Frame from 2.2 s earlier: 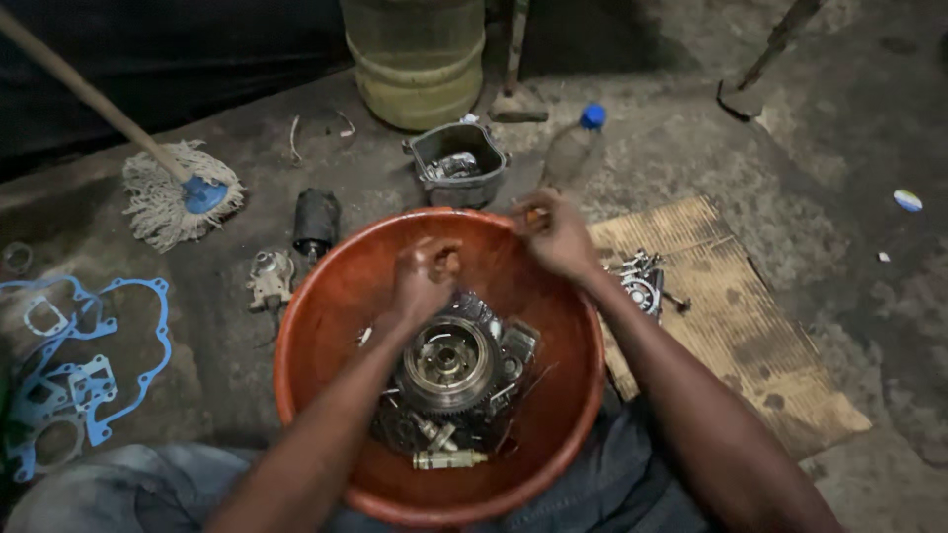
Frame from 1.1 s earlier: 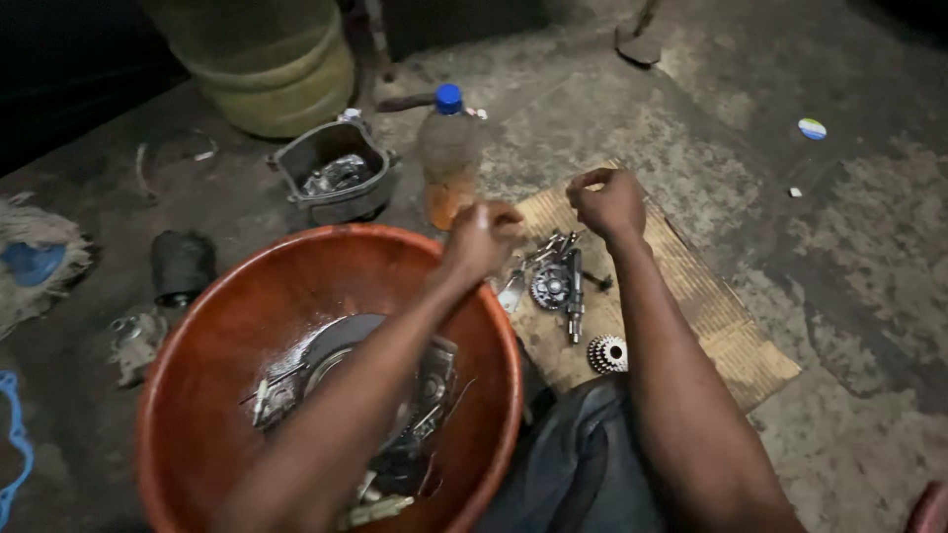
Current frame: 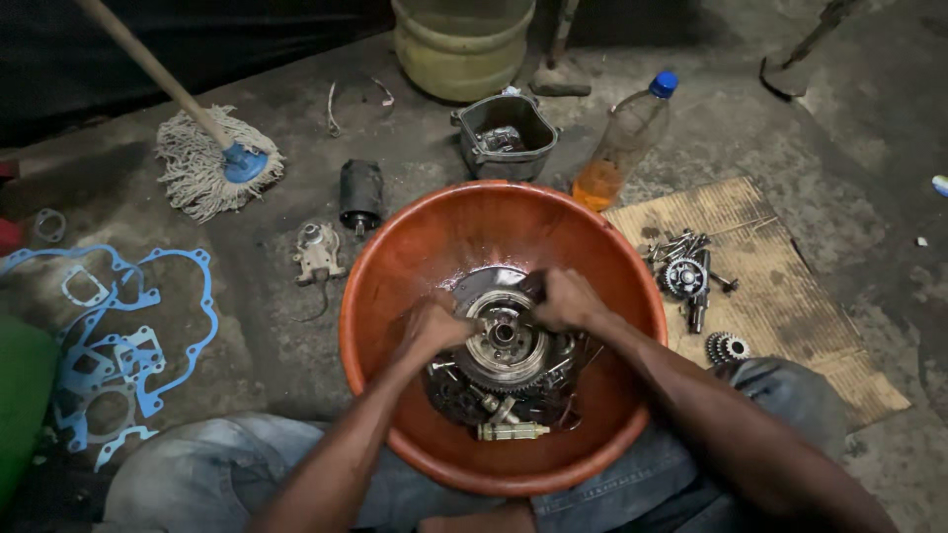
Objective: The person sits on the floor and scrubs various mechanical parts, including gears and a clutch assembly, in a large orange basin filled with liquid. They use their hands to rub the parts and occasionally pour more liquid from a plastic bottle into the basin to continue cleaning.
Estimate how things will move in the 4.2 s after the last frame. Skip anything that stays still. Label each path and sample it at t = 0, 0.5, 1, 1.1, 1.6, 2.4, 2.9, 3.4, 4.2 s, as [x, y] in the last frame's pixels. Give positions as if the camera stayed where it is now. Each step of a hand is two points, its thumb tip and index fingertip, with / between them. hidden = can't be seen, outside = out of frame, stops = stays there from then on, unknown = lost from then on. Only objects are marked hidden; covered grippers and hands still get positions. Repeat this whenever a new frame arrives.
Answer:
round toothed metal clutch drum: [502, 336] [459, 288] [422, 275] [417, 275] [406, 279] [427, 291] [435, 289] [428, 283] [436, 288]
small dark scrubbing pad: hidden hidden hidden [529, 249] [547, 264] [470, 258] [482, 254] [494, 286] [487, 278]
left hand: [481, 325]/[456, 317] [377, 247]/[417, 249] [412, 250]/[466, 259] [407, 246]/[461, 258] [363, 247]/[430, 253] [387, 248]/[444, 257] [396, 249]/[445, 255] [391, 247]/[436, 257] [414, 254]/[461, 257]
right hand: [528, 318]/[535, 296] [495, 269]/[505, 236] [488, 251]/[479, 250] [517, 270]/[519, 262] [553, 282]/[563, 265] [486, 275]/[484, 254] [482, 267]/[475, 246] [483, 303]/[463, 288] [482, 287]/[478, 269]

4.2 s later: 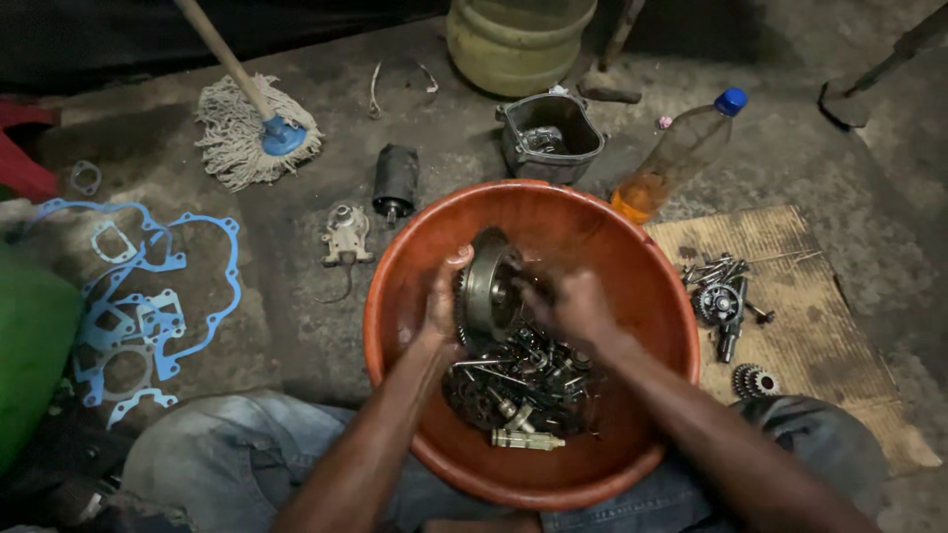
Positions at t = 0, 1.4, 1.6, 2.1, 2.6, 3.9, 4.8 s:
round toothed metal clutch drum: [489, 290] [482, 289] [484, 293] [492, 299] [485, 297] [498, 319] [470, 289]
small dark scrubbing pad: [530, 281] [544, 293] [540, 257] [510, 252] hidden [541, 270] [561, 263]
left hand: [462, 250]/[508, 258] [433, 239]/[478, 249] [441, 238]/[491, 252] [470, 251]/[507, 258] [455, 245]/[491, 255] [485, 256]/[515, 272] [412, 246]/[453, 247]
right hand: [524, 290]/[522, 271] [558, 304]/[566, 290] [547, 268]/[549, 243] [492, 260]/[512, 248] [476, 317]/[486, 291] [542, 289]/[526, 255] [571, 270]/[565, 255]

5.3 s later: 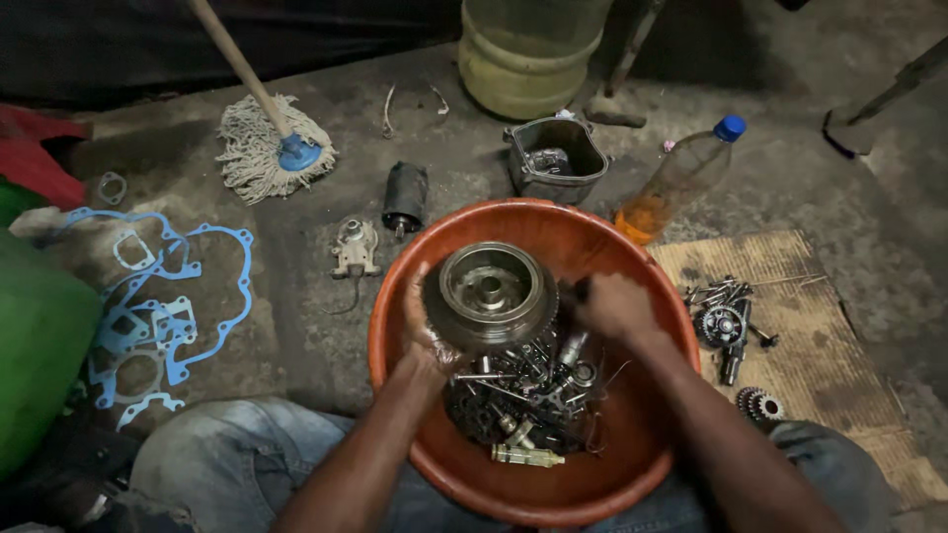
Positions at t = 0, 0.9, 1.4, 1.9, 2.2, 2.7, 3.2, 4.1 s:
round toothed metal clutch drum: [489, 295] [491, 314] [482, 300] [485, 302] [493, 308] [501, 320] [525, 320] [528, 324]
small dark scrubbing pad: [572, 296] [525, 325] [506, 334] [549, 307] [553, 315] [559, 313] hidden hidden
left hand: [422, 261]/[472, 260] [453, 281]/[488, 274] [449, 284]/[485, 254] [461, 274]/[483, 260] [468, 281]/[490, 247] [491, 275]/[496, 264] [515, 291]/[517, 271] [518, 295]/[523, 275]
right hand: [574, 309]/[584, 302] [540, 338]/[518, 335] [519, 344]/[519, 335] [569, 319]/[573, 305] [562, 329]/[573, 309] [563, 317]/[576, 284] [523, 359]/[515, 335] [531, 348]/[540, 337]

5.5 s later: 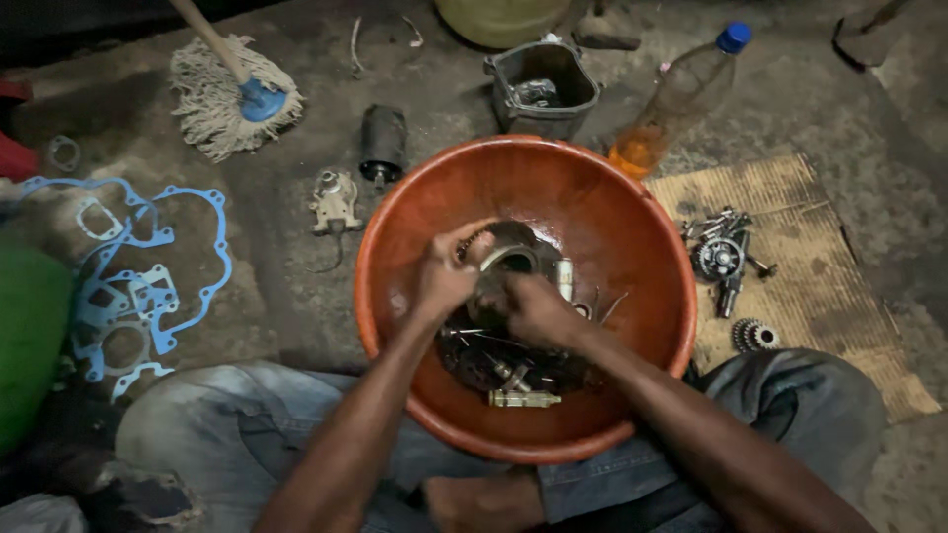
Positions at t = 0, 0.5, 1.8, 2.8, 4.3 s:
round toothed metal clutch drum: [505, 269] [487, 280] [496, 244] [474, 244] [469, 246]
small dark scrubbing pad: [492, 292] [571, 239] [503, 280] [525, 272] hidden
left hand: [491, 236]/[491, 221] [500, 225]/[478, 228] [474, 235]/[467, 231] [439, 231]/[433, 235] [437, 239]/[431, 247]
right hand: [495, 305]/[490, 293] [570, 244]/[572, 237] [517, 277]/[520, 276] [522, 283]/[518, 256] [470, 280]/[464, 284]

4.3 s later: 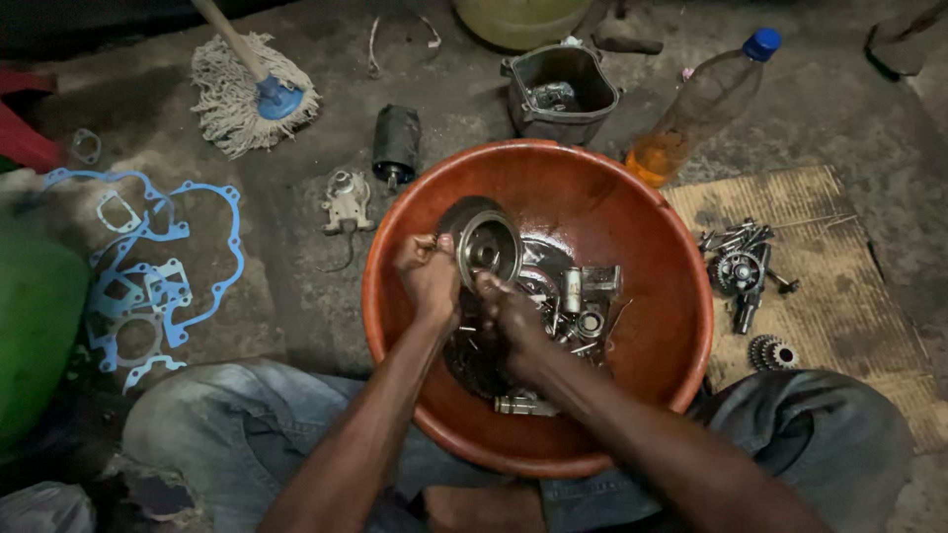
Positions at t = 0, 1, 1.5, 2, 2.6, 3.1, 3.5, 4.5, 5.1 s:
round toothed metal clutch drum: [481, 247] [504, 260] [506, 255] [505, 233] [500, 258] [492, 256] [488, 253] [495, 257] [500, 258]
small dark scrubbing pad: hidden [561, 269] [581, 275] [598, 254] [597, 278] [548, 248] [539, 260] [531, 264] [535, 275]
left hand: [449, 240]/[443, 248] [471, 246]/[471, 229] [500, 216]/[473, 227] [462, 209]/[454, 213] [462, 234]/[473, 213] [442, 238]/[455, 216] [441, 236]/[455, 214] [450, 240]/[465, 215] [459, 246]/[468, 213]
right hand: [481, 282]/[475, 285] [568, 292]/[578, 277] [595, 299]/[578, 278] [610, 274]/[592, 248] [596, 290]/[610, 279] [562, 260]/[563, 247] [535, 268]/[540, 247] [536, 271]/[547, 270] [555, 289]/[549, 253]

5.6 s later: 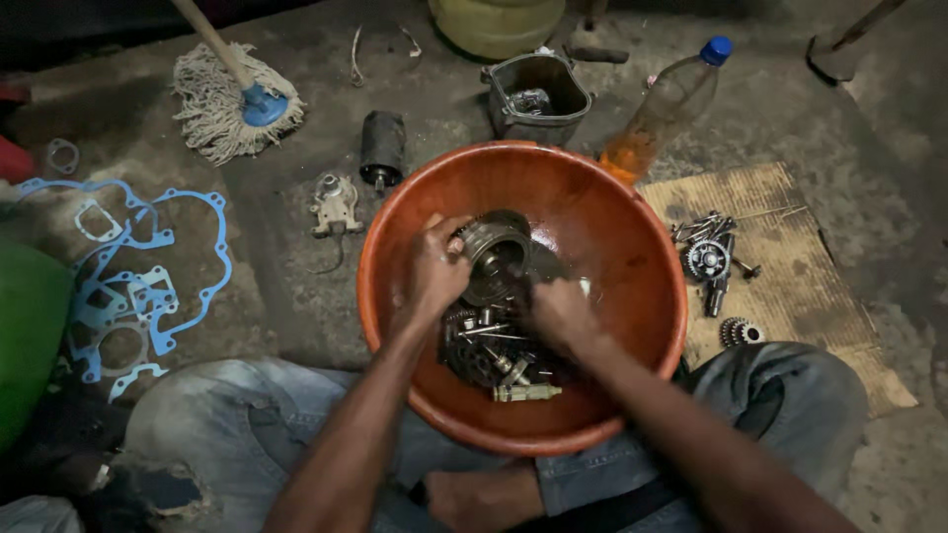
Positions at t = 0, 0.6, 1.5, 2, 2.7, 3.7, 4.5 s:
small dark scrubbing pad: [523, 298] [548, 264] hidden hidden hidden [492, 269] [483, 266]
left hand: [455, 247]/[466, 220] [448, 247]/[459, 218] [439, 238]/[446, 215] [433, 238]/[438, 217] [436, 238]/[441, 219] stops
right hand: [516, 291]/[526, 288] [543, 294]/[545, 276] [480, 300]/[471, 288] [475, 296]/[473, 287] [561, 262]/[565, 266] [490, 303]/[473, 265] [501, 285]/[472, 269]

